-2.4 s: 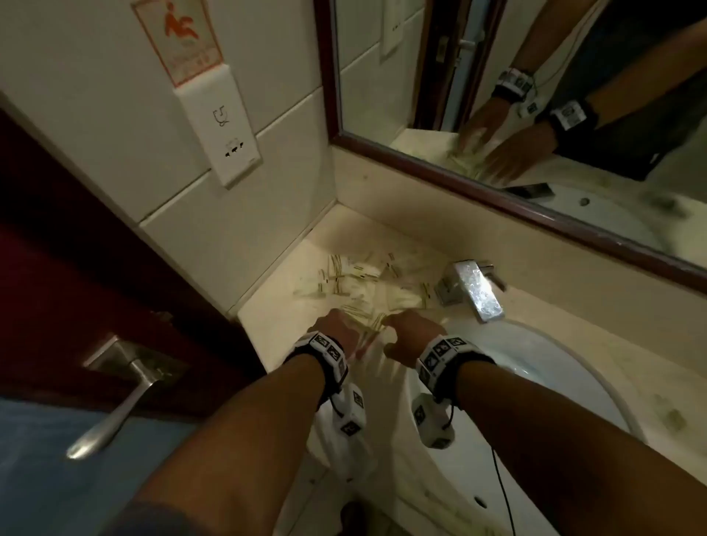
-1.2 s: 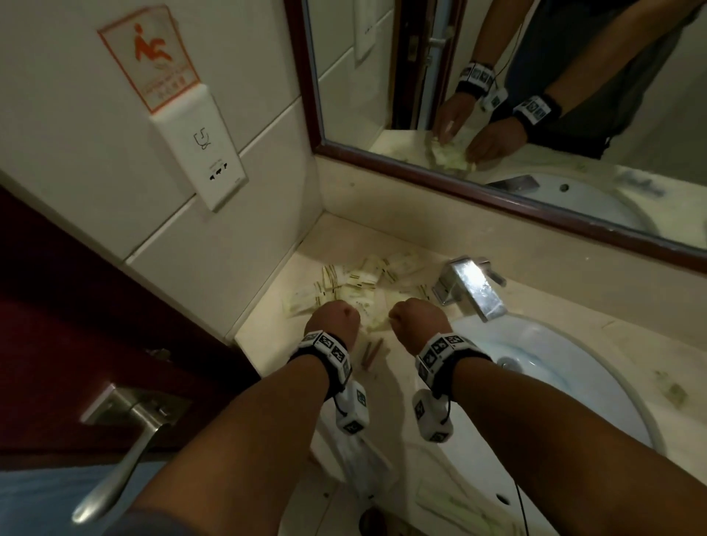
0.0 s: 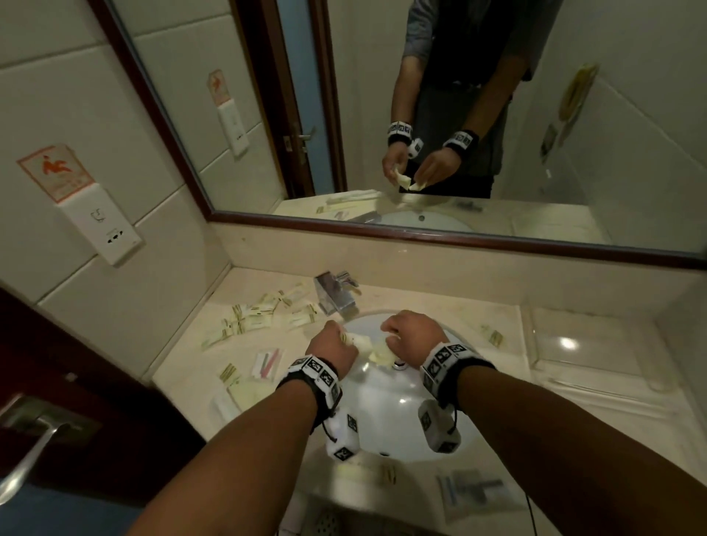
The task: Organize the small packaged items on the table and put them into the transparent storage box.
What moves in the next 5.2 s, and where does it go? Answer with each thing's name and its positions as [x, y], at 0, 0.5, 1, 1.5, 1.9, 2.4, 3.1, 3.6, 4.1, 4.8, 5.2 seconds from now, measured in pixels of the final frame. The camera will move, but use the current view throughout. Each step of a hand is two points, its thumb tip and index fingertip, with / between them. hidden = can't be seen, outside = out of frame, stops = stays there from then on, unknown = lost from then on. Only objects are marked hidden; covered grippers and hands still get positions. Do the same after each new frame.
pale yellow striped sachet: [358, 343] [413, 356] [437, 365] [501, 376] [545, 369] [544, 381] [542, 391] [547, 389] [552, 394] [555, 394] [562, 383]
pale yellow striped sachet: [382, 354] [438, 372] [483, 385] [547, 393] [616, 395] [592, 397] [579, 393] [593, 390] [592, 397] [599, 400] [613, 401]
left hand: [352, 345]/[343, 337] [405, 359]/[403, 350] [434, 367]/[429, 363] [516, 376]/[491, 372] [543, 370]/[537, 368] [543, 385]/[538, 374] [534, 383]/[533, 377] [538, 380]/[537, 374] [540, 384]/[542, 379] [544, 385]/[545, 381] [553, 383]/[556, 376]
right hand: [391, 334]/[382, 323] [441, 350]/[427, 337] [487, 373]/[476, 341] [544, 392]/[544, 359] [617, 396]/[618, 392] [602, 419]/[587, 411] [586, 438]/[560, 413] [583, 430]/[567, 411] [584, 444]/[566, 427] [593, 457]/[566, 415] [600, 423]/[580, 385]

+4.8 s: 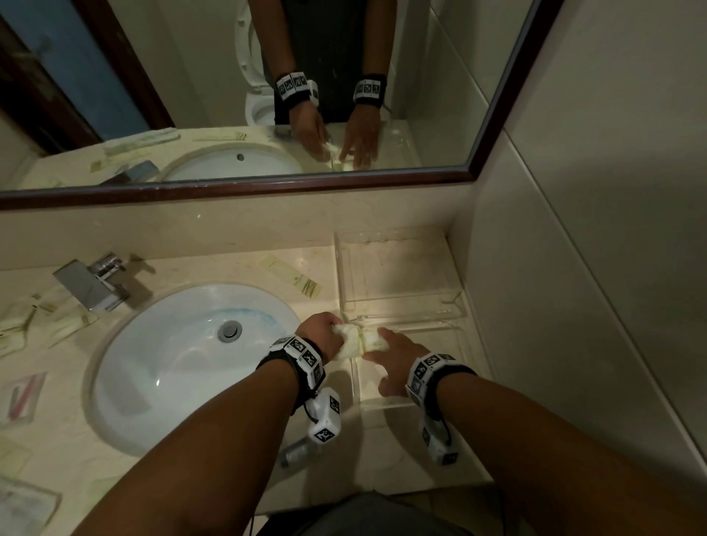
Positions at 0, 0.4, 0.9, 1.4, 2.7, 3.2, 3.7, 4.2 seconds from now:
pale yellow striped sachet: [348, 339] [356, 326] [378, 313] [397, 322] [417, 336] stops
pale yellow striped sachet: [373, 340] [373, 344] [390, 349] [390, 349] [403, 330] stops
left hand: [337, 334]/[341, 328] [344, 329]/[352, 319] [363, 324]/[364, 310] [374, 328]/[368, 306] [396, 361]/[405, 355] [401, 363]/[405, 355] [399, 363]/[399, 360] [389, 383]/[391, 362]
right hand: [383, 387]/[367, 352] [381, 358]/[369, 323] [388, 364]/[376, 322] [414, 343]/[409, 322] [418, 382]/[415, 346] [412, 383]/[412, 339] [411, 383]/[408, 335] [417, 385]/[409, 332]

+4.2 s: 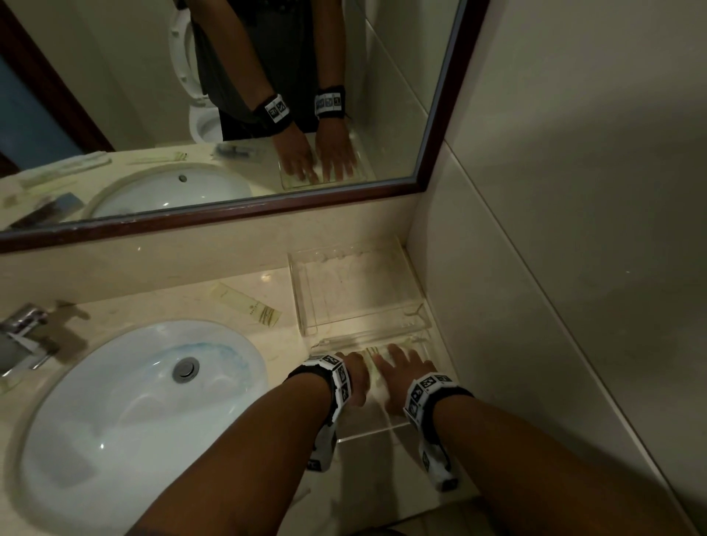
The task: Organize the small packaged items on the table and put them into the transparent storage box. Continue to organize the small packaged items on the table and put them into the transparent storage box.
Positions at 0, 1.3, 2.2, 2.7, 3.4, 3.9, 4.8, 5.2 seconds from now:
pale yellow striped sachet: [363, 355] [358, 365] hidden hidden [344, 370] stops
left hand: [358, 409]/[359, 385] [352, 417]/[349, 377] [280, 375]/[274, 359] [162, 453]/[155, 445] outside outside outside outside
right hand: [388, 406]/[374, 351] [385, 407]/[375, 356] [324, 369]/[316, 323] [225, 427]/[202, 379] outside/[58, 519] outside outside outside

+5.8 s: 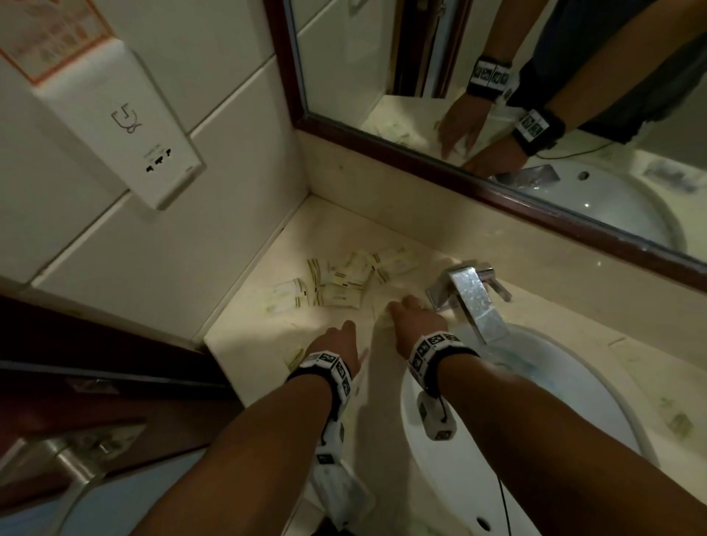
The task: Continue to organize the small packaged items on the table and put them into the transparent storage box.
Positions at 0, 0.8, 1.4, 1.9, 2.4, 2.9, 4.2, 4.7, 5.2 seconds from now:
small cream striped sachet: [383, 308] [401, 339] [444, 386] [550, 491] outside outside outside outside outside
clear packet with red items: [362, 358] [365, 359] [427, 402] [509, 498] outside outside outside outside outside
left hand: [368, 346]/[349, 327] [364, 357]/[360, 341] [426, 403]/[424, 375] [499, 499]/[503, 470] outside outside outside outside outside
right hand: [409, 339]/[394, 311] [421, 347]/[412, 329] [480, 407]/[471, 387] outside/[594, 512] outside outside outside outside outside

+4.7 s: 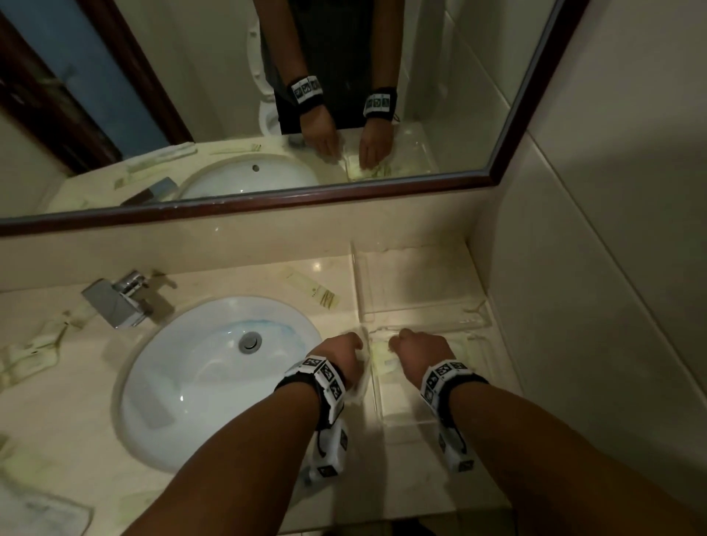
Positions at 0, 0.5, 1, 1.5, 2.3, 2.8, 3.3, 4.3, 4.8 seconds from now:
small cream striped sachet: [383, 356] [390, 351] hidden hidden [420, 356] [411, 353] [415, 359] [412, 354] [413, 350]
clear packet with red items: [362, 355] [372, 346] [399, 342] [409, 346] [440, 354] [430, 358] [431, 360] [428, 356] [428, 354]
left hand: [358, 356]/[357, 339] [367, 348]/[366, 334] [388, 345]/[387, 324] [407, 345]/[402, 345] [415, 377]/[413, 361] [403, 382]/[406, 363] [402, 359]/[409, 346] [394, 360]/[401, 343] [402, 357]/[404, 347]
right hand: [411, 356]/[396, 349] [411, 356]/[397, 342] [402, 355]/[409, 345] [409, 369]/[419, 343] [463, 356]/[457, 343] [453, 360]/[446, 348] [455, 362]/[447, 349] [433, 369]/[437, 349] [438, 369]/[436, 344]

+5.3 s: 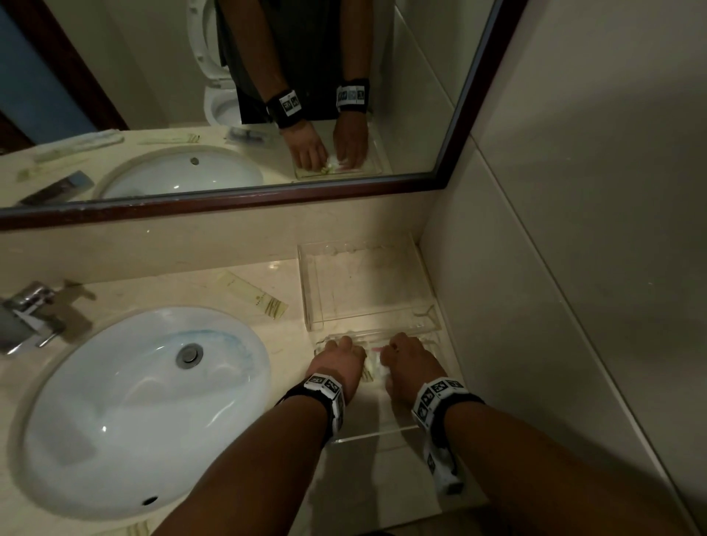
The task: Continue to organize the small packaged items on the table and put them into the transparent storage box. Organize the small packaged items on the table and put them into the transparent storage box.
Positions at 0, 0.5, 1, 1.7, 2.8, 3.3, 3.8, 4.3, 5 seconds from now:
small cream striped sachet: [363, 362] [356, 355] [357, 353] [343, 366] [343, 366] [343, 366] hidden hidden hidden
clear packet with red items: [381, 360] [401, 354] [401, 354] [401, 354] [401, 354] hidden hidden hidden hidden
left hand: [348, 369]/[354, 351] [344, 377]/[351, 357] [345, 373]/[351, 353] [320, 382]/[319, 363] outside outside outside outside outside
right hand: [390, 376]/[385, 358] [376, 397]/[360, 354] [374, 396]/[356, 351] [358, 369]/[348, 340] [105, 497]/[87, 459] outside/[4, 516] outside outside outside

